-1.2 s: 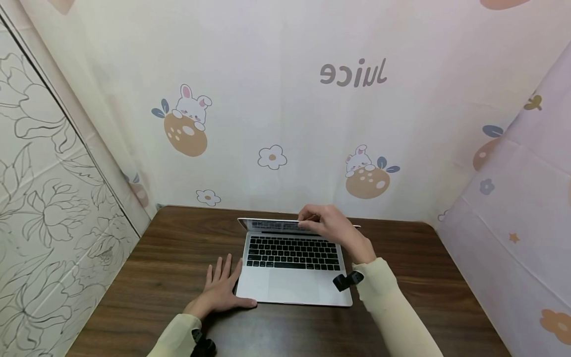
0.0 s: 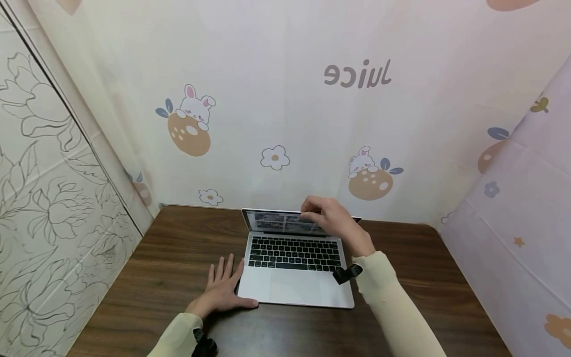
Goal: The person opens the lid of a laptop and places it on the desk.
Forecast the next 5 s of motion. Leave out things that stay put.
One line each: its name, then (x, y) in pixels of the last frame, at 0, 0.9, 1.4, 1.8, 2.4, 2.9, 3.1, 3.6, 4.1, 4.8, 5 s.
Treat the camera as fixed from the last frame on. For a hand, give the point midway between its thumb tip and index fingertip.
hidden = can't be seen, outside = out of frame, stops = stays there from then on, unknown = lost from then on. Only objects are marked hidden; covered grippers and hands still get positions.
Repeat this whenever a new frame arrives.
right hand: (310, 218) (310, 214) (310, 210) (310, 205) (310, 202) (310, 199) (310, 198) (309, 197) stops

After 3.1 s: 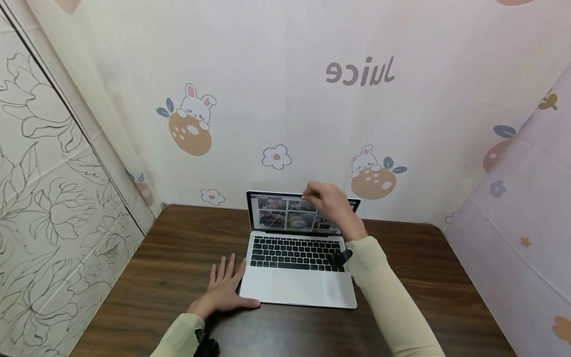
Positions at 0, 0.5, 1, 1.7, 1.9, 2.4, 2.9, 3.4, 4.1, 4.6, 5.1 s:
right hand: (312, 198) (311, 197) (311, 195) (311, 193) (311, 193) (310, 190) (310, 187) (309, 185) stops

